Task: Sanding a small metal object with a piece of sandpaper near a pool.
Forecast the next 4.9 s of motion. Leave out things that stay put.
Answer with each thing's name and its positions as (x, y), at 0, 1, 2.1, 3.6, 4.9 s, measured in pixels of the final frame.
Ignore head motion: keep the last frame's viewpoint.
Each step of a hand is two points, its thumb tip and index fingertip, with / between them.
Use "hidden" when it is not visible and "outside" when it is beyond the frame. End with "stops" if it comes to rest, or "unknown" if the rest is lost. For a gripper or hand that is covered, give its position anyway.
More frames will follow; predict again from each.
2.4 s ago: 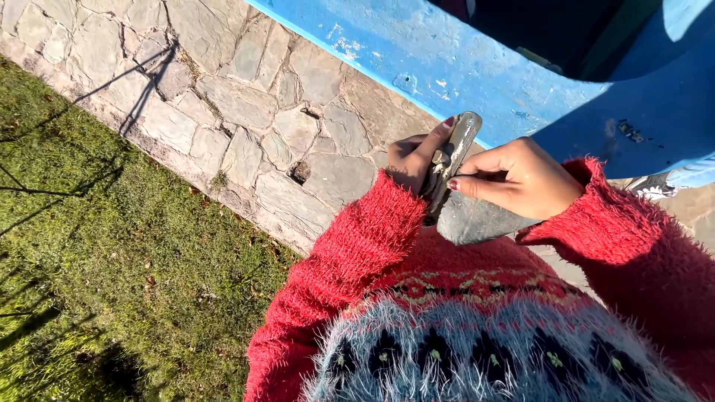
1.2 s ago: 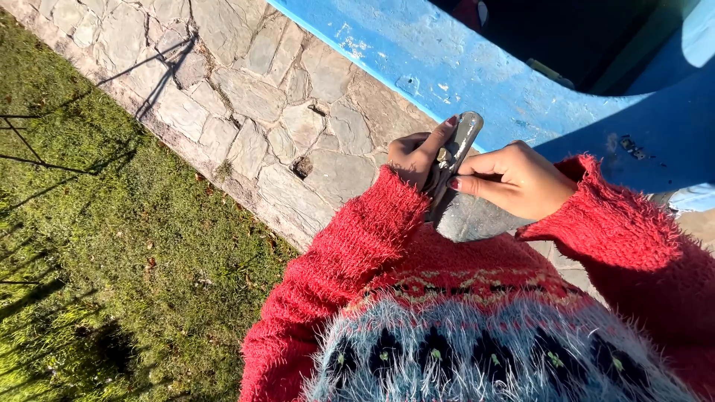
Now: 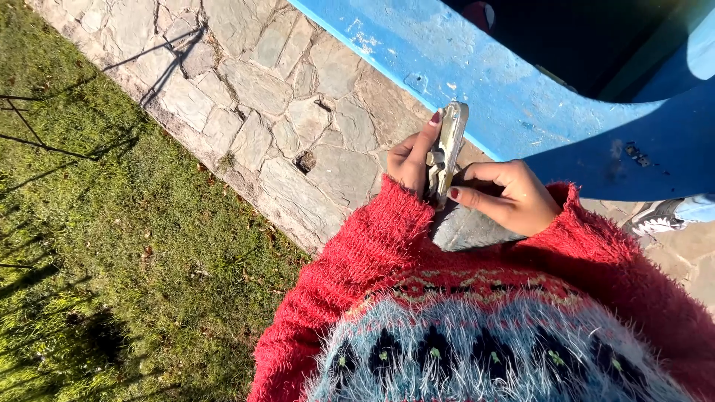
brass latch with ring handle: (446, 153) (432, 171) (432, 171) (423, 168) (420, 180)
dark gray sandpaper: (471, 226) (447, 235) (446, 235) (454, 227) (444, 158)
left hand: (434, 123)/(447, 146) (415, 141)/(437, 155) (415, 144)/(431, 159) (410, 145)/(425, 160) (413, 143)/(430, 154)
right hand: (457, 199)/(455, 197) (448, 185)/(450, 182) (450, 185)/(452, 179) (454, 172)/(454, 167) (454, 182)/(427, 147)

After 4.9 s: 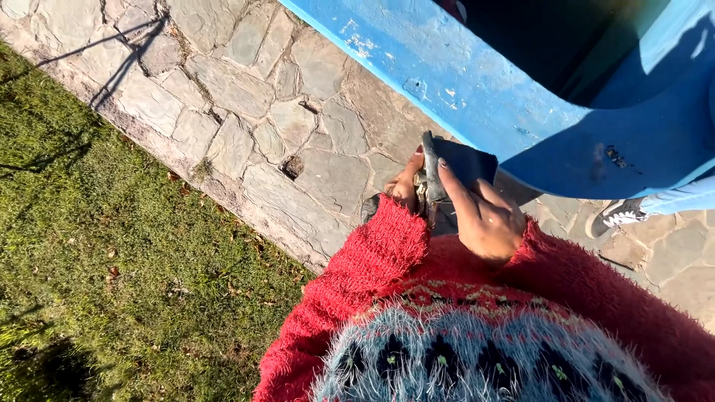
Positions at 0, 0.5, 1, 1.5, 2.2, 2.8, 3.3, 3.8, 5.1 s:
brass latch with ring handle: (426, 190) (420, 185) (386, 178) (384, 177) (398, 167) (391, 153) (382, 194) (418, 173) (443, 199)
dark gray sandpaper: (460, 171) (460, 120) (432, 189) (419, 172) (430, 165) (399, 117) (428, 155) (508, 198) (497, 229)
left hand: (418, 153)/(434, 164) (414, 154)/(429, 178) (364, 153)/(380, 172) (361, 155)/(380, 170) (379, 145)/(391, 154) (389, 135)/(389, 147) (389, 179)/(383, 187) (424, 148)/(430, 158) (460, 167)/(460, 187)
right hand: (468, 194)/(446, 160) (474, 167)/(469, 113) (448, 196)/(433, 151) (440, 169)/(427, 156) (439, 136)/(416, 138) (433, 106)/(401, 118) (443, 166)/(416, 112) (519, 173)/(488, 154) (515, 187)/(502, 189)

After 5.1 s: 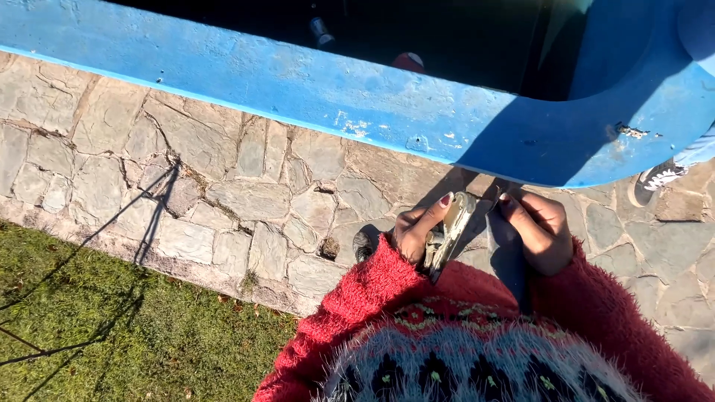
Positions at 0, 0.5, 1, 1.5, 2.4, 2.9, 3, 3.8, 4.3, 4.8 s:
brass latch with ring handle: (447, 236) (455, 232) (449, 224) (450, 220) (444, 222) (444, 231) (444, 225) (445, 224) (444, 217) (447, 217)
dark gray sandpaper: (508, 248) (518, 268) (495, 279) (483, 283) (476, 279) (482, 276) (477, 275) (481, 268) (468, 277) (468, 276)
left hand: (449, 202)/(459, 217) (453, 199)/(461, 214) (443, 194)/(455, 204) (444, 195)/(454, 207) (437, 196)/(447, 203) (436, 202)/(448, 209) (434, 199)/(447, 209) (436, 202)/(446, 206) (433, 191)/(447, 201) (438, 196)/(447, 201)
right hand: (507, 202)/(496, 207) (495, 226)/(485, 219) (474, 240)/(462, 226) (475, 235)/(467, 225) (476, 233)/(469, 222) (474, 226)/(468, 221) (470, 233)/(463, 226) (473, 228)/(467, 224) (464, 240)/(456, 234) (468, 236)/(460, 228)

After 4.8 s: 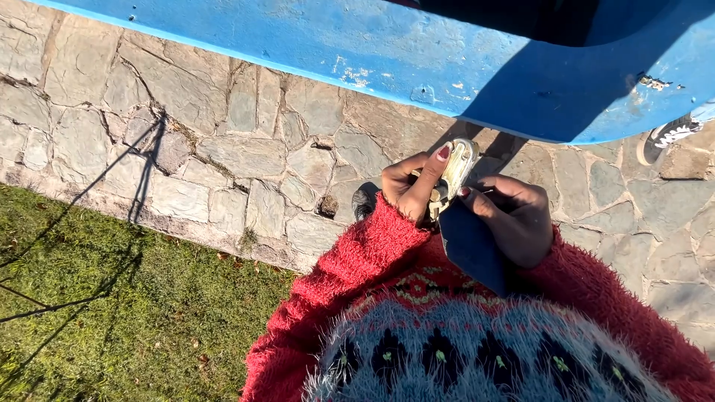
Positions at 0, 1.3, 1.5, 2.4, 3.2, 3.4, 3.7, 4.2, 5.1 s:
brass latch with ring handle: (450, 181) (459, 179) (460, 181) (461, 193) (463, 183) (465, 184) (462, 177) (463, 175) (470, 173)
dark gray sandpaper: (471, 243) (475, 240) (476, 240) (509, 223) (499, 234) (499, 235) (473, 252) (477, 244) (478, 256)
left hand: (442, 157)/(451, 163) (450, 162)/(453, 166) (452, 166)/(456, 166) (437, 186)/(435, 174) (469, 171)/(449, 169) (469, 174)/(448, 177) (466, 168)/(456, 158) (464, 162)/(451, 166) (457, 141)/(465, 160)
right hand: (473, 201)/(464, 193) (481, 196)/(473, 191) (484, 196)/(476, 193) (515, 173)/(508, 174) (495, 185)/(491, 179) (496, 183)/(490, 176) (471, 203)/(467, 197) (478, 194)/(473, 188) (482, 214)/(474, 204)

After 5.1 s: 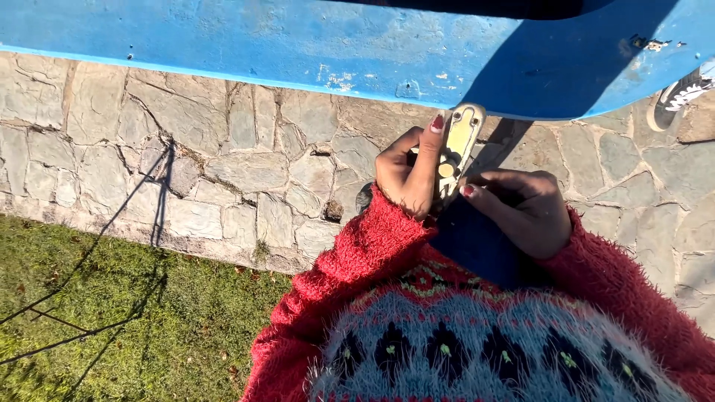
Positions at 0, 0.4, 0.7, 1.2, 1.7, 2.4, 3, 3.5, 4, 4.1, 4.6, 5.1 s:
brass latch with ring handle: (454, 156) (477, 148) (489, 144) (495, 146) (503, 155) (495, 155) (465, 147) (428, 143) (414, 150) (411, 149) (402, 158) (394, 162)
dark gray sandpaper: (475, 239) (494, 232) (508, 229) (515, 228) (522, 229) (520, 228) (494, 220) (462, 212) (443, 211) (440, 211) (432, 221) (454, 198)
left hand: (435, 127)/(449, 144) (461, 121)/(468, 141) (473, 123)/(473, 133) (478, 133)/(476, 138) (486, 147)/(480, 148) (479, 149)/(471, 150) (452, 147)/(443, 147) (423, 148)/(408, 145) (408, 151)/(393, 150) (403, 149)/(392, 147) (401, 156)/(387, 152) (377, 138)/(384, 154)
right hand: (474, 196)/(466, 187) (492, 190)/(484, 180) (499, 188)/(491, 173) (509, 178)/(502, 169) (518, 176)/(517, 184) (514, 174)/(509, 175) (491, 166)/(491, 182) (453, 154)/(454, 168) (444, 143)/(431, 166) (441, 147)/(429, 167) (436, 152)/(422, 171) (471, 126)/(443, 160)

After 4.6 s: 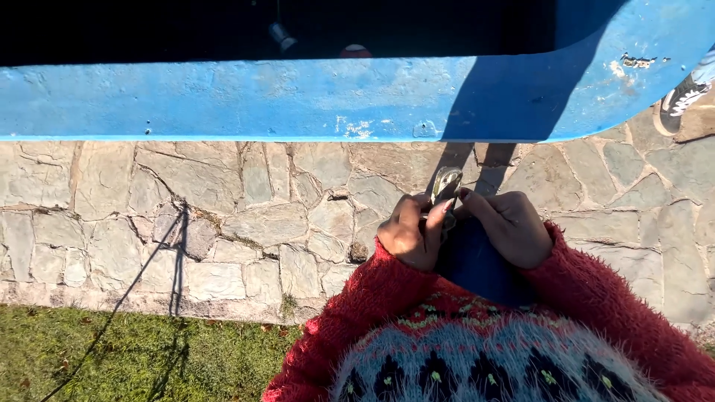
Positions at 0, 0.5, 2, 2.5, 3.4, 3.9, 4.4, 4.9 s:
brass latch with ring handle: (445, 201) (435, 204) (433, 164) (475, 154) (453, 156) (455, 175) (451, 180) (460, 177)
dark gray sandpaper: (478, 257) (499, 232) (537, 234) (559, 215) (570, 223) (537, 242) (536, 248) (536, 242)
left hand: (444, 199)/(428, 196) (417, 185)/(423, 197) (463, 186)/(434, 127) (460, 165)/(468, 159) (471, 173)/(449, 151) (480, 197)/(446, 172) (471, 202)/(448, 178) (469, 201)/(447, 182)
right hand: (473, 190)/(460, 208) (506, 163)/(480, 196) (518, 169)/(493, 180) (541, 147)/(524, 147) (530, 163)/(512, 152) (515, 187)/(511, 175) (503, 199)/(509, 193) (509, 201)/(509, 181)

